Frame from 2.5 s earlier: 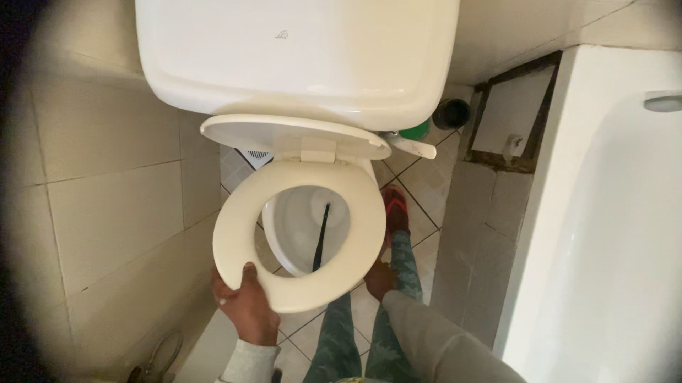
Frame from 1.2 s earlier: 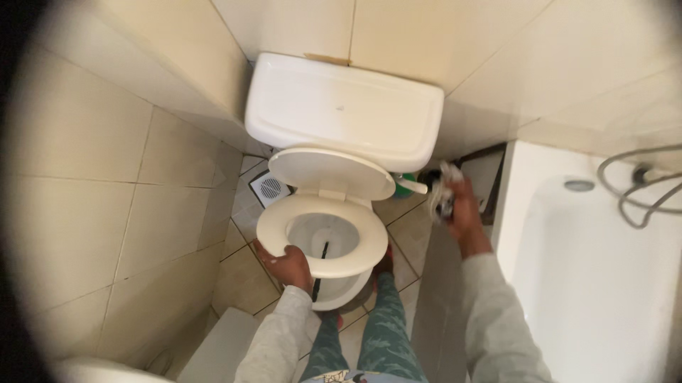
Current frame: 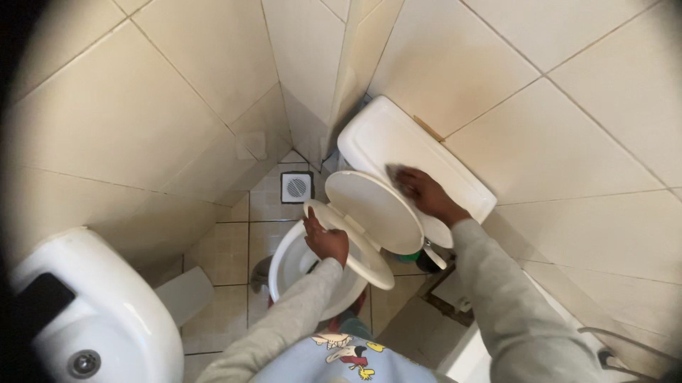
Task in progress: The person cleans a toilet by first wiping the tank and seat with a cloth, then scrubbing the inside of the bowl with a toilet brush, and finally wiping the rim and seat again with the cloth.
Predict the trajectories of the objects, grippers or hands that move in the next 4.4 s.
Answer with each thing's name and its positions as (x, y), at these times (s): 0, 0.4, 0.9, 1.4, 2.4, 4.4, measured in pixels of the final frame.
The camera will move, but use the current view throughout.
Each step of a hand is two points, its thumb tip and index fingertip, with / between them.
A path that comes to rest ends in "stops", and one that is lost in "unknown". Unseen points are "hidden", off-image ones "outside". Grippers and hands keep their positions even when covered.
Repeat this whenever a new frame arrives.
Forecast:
cream toilet seat ring: (350, 245) (361, 236) (375, 217) (383, 218) (355, 219) (355, 219)
grey and navy patterned cloth: (401, 178) (450, 250) (453, 329) (428, 338) (467, 309) outside
left hand: (333, 233)/(310, 208) (349, 213)/(324, 197) (371, 188)/(353, 171) (385, 218)/(379, 193) (438, 248)/(445, 244) (329, 296)/(334, 281)
right hand: (407, 192)/(399, 178) (445, 264)/(446, 247) (455, 339)/(457, 325) (440, 342)/(435, 334) (548, 327)/(518, 294) (666, 253)/outside

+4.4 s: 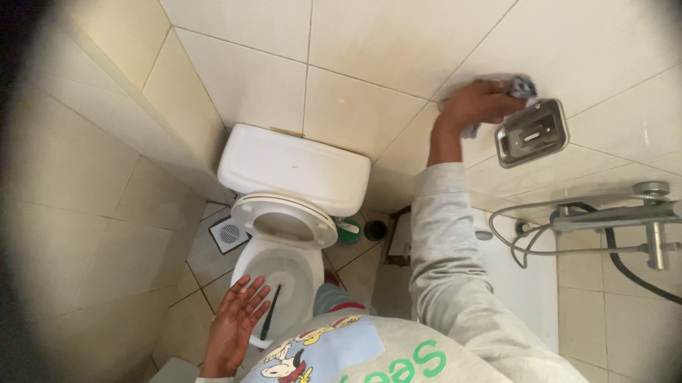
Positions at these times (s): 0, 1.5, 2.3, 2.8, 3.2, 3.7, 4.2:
grey and navy patterned cloth: (501, 94) hidden hidden (233, 123) (319, 138) (230, 152) hidden
left hand: (244, 290)/(249, 278) (165, 337)/(175, 318) (197, 323)/(205, 310) (197, 332)/(205, 319) (212, 321)/(222, 306) (199, 341)/(209, 323) (178, 378)/(188, 360)

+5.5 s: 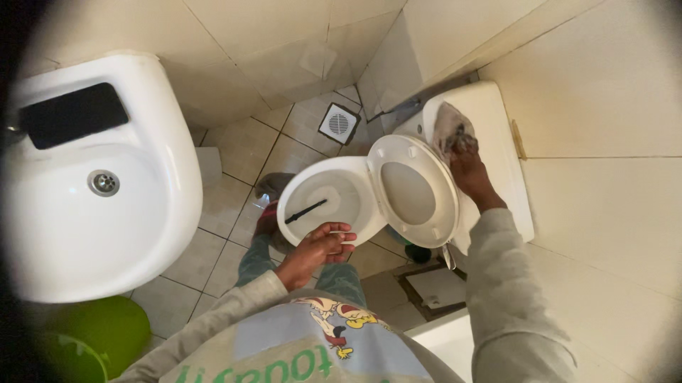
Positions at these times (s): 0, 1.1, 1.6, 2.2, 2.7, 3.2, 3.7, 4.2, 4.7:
cream toilet seat ring: (411, 190) (411, 190) (411, 190) (411, 190) (430, 199) (427, 204) (404, 211) (392, 203) (394, 201)
grey and navy patterned cloth: (454, 132) (391, 210) (372, 197) (350, 194) (443, 160) (455, 164) (422, 179) (405, 159) (403, 155)
left hand: (339, 237)/(347, 230) (389, 204)/(402, 206) (374, 198)/(379, 196) (352, 192)/(356, 188) (445, 176)/(436, 153) (440, 181)/(458, 158) (413, 189)/(431, 174) (395, 174)/(413, 160) (401, 167)/(414, 153)
right hand: (451, 158)/(451, 151) (525, 266)/(535, 245) (477, 226)/(482, 223) (536, 233)/(545, 241) (520, 242)/(540, 259) (522, 243)/(538, 263) stops

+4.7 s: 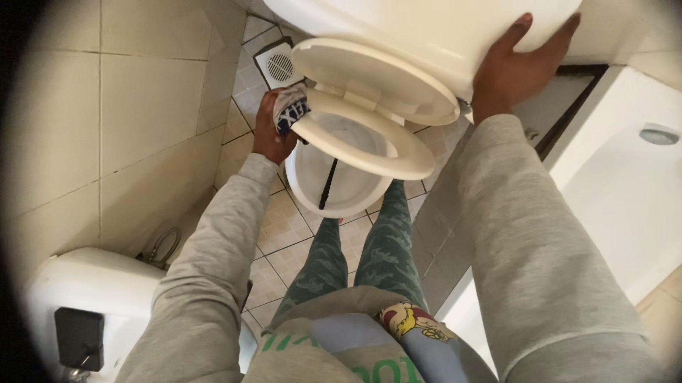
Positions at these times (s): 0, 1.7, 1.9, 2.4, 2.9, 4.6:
cream toilet seat ring: (358, 133) (381, 66) (415, 64) stops
grey and navy patterned cloth: (290, 110) (366, 70) (429, 61) (452, 90) (437, 105) (304, 169)
left hand: (303, 121)/(296, 95) (378, 79)/(345, 52) (453, 95)/(429, 76) (441, 113)/(438, 95) (442, 116)/(429, 94) (308, 171)/(299, 177)
right hand: (529, 20)/(580, 16) outside outside outside outside (544, 11)/outside

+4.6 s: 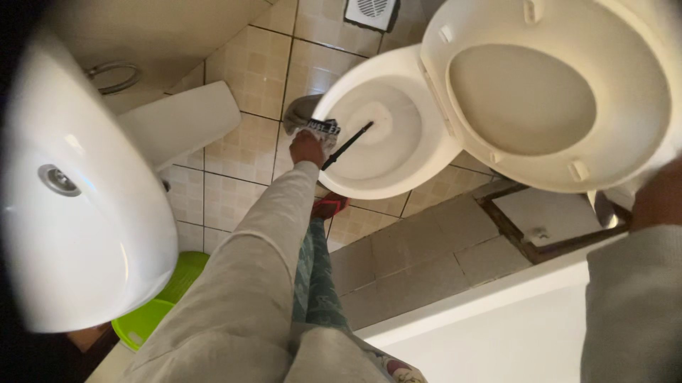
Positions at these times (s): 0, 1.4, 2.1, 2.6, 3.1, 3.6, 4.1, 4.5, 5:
grey and navy patterned cloth: (318, 132) (437, 185) (385, 178) (378, 181) (414, 166) (336, 172) (335, 176) (386, 148) (339, 109)
left hand: (321, 137)/(307, 136) (405, 213)/(406, 192) (337, 113)/(322, 69) (327, 119)/(324, 72) (329, 119)/(326, 73) (329, 119)/(328, 72) (330, 119)/(328, 73) stops
right hand: outside (440, 190)/(446, 179) (368, 190)/(380, 173) (382, 197)/(373, 178) (404, 182)/(406, 162) (328, 196)/(332, 175) (320, 189)/(333, 169) (396, 152)/(398, 143) (347, 109)/(346, 99)

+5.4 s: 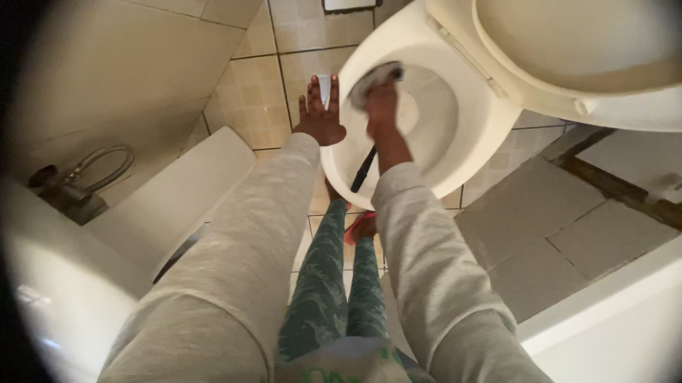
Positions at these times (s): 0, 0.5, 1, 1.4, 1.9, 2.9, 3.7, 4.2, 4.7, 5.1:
grey and navy patterned cloth: (375, 81) (358, 184) (458, 133) (373, 195) (422, 84) (372, 200) (363, 192) (470, 125) (370, 199) (454, 161)
black-handled toilet brush: (368, 162) (390, 157) (449, 104) stops
left hand: (338, 129)/(327, 81) (334, 127)/(331, 80) (327, 129)/(332, 80) (327, 128)/(331, 79) (336, 133)/(329, 80) (345, 175)/(302, 160) (352, 169)/(308, 155) (346, 152)/(305, 153) (352, 155)/(310, 155) (357, 156)/(311, 154)
right hand: (366, 95)/(364, 86) (356, 228)/(356, 199) (474, 160)/(461, 138) (357, 206)/(371, 186) (412, 96)/(433, 72) (370, 218)/(365, 215) (356, 211)/(357, 194) (480, 149)/(458, 133) (370, 223)/(367, 194) (465, 185)/(452, 155)

